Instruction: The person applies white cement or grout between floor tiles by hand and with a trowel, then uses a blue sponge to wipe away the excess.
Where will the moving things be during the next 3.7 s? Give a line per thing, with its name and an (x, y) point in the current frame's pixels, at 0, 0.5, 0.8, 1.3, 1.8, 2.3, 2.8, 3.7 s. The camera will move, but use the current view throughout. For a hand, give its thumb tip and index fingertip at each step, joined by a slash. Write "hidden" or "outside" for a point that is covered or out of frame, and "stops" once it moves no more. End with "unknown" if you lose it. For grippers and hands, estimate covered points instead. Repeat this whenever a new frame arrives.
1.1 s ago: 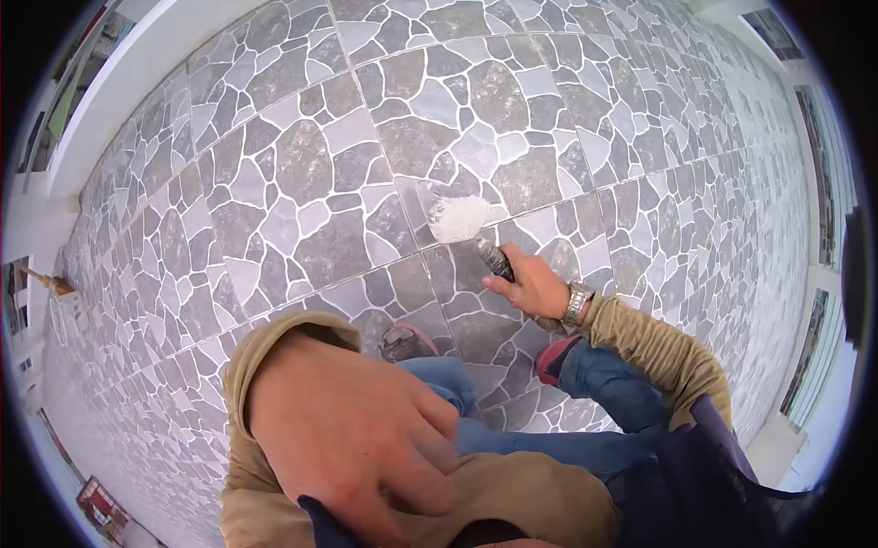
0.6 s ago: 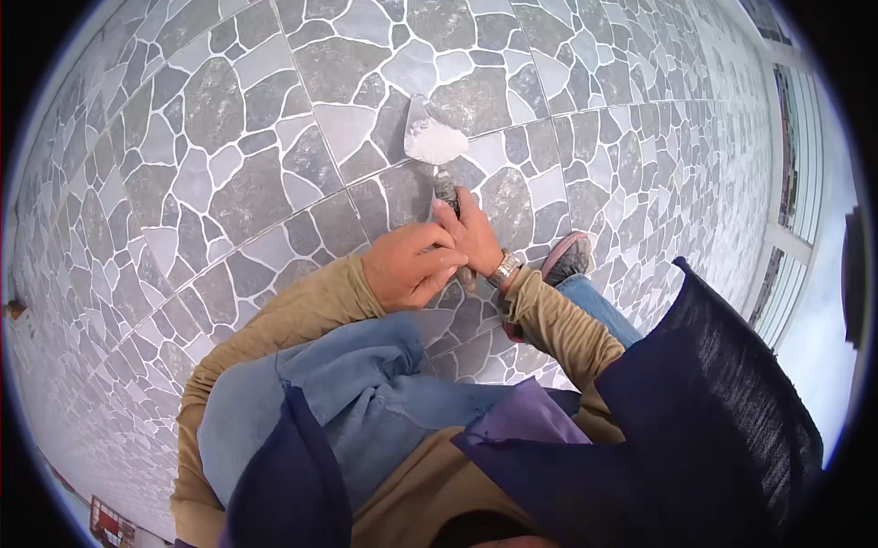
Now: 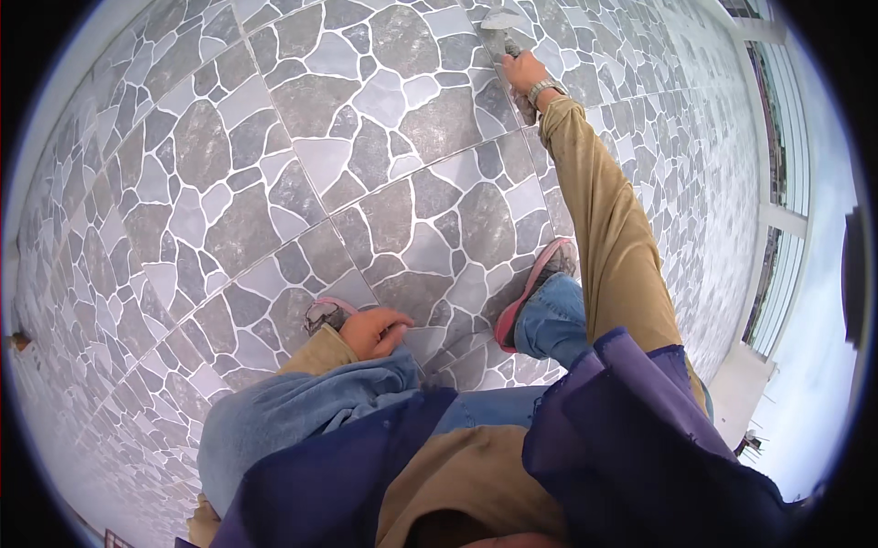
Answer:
metal trowel with white cement: (510, 47) (501, 56) (472, 54) (481, 53) (426, 132) (369, 233) (394, 234) (428, 255)
left hand: (402, 331)/(409, 325) (400, 326)/(407, 320) (399, 327)/(405, 320) (397, 323)/(403, 316) (405, 304)/(423, 288) (423, 263)/(433, 252) (410, 188)/(416, 179) (414, 225)/(424, 214)
right hand: (497, 59)/(513, 64) (493, 52)/(489, 68) (467, 50)/(463, 66) (478, 53)/(470, 69) (425, 150)/(432, 162) (408, 296)/(419, 282) (391, 245)/(400, 224) (422, 268)/(426, 246)

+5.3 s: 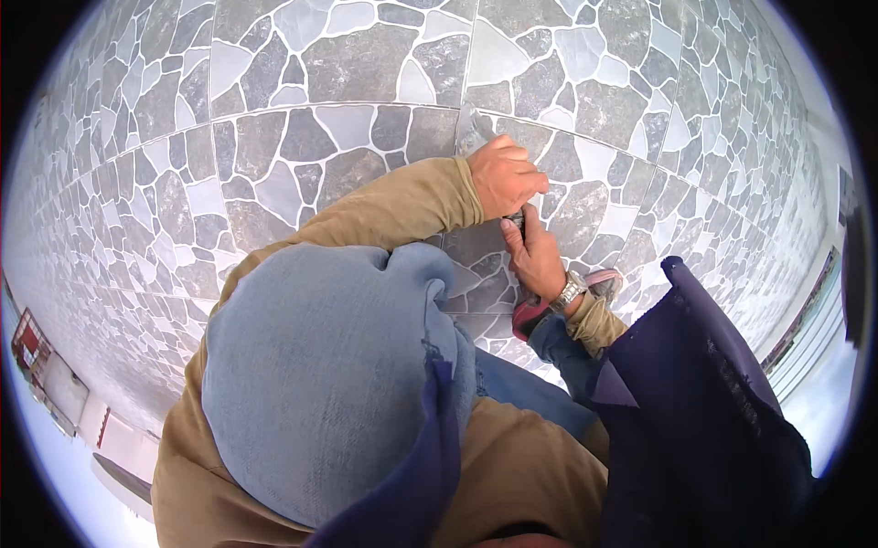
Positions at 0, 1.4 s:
metal trowel with white cement: (514, 216) (515, 168)
left hand: (529, 181)/(540, 183) (539, 136)/(548, 138)
right hand: (504, 214)/(515, 198) (505, 181)/(514, 167)

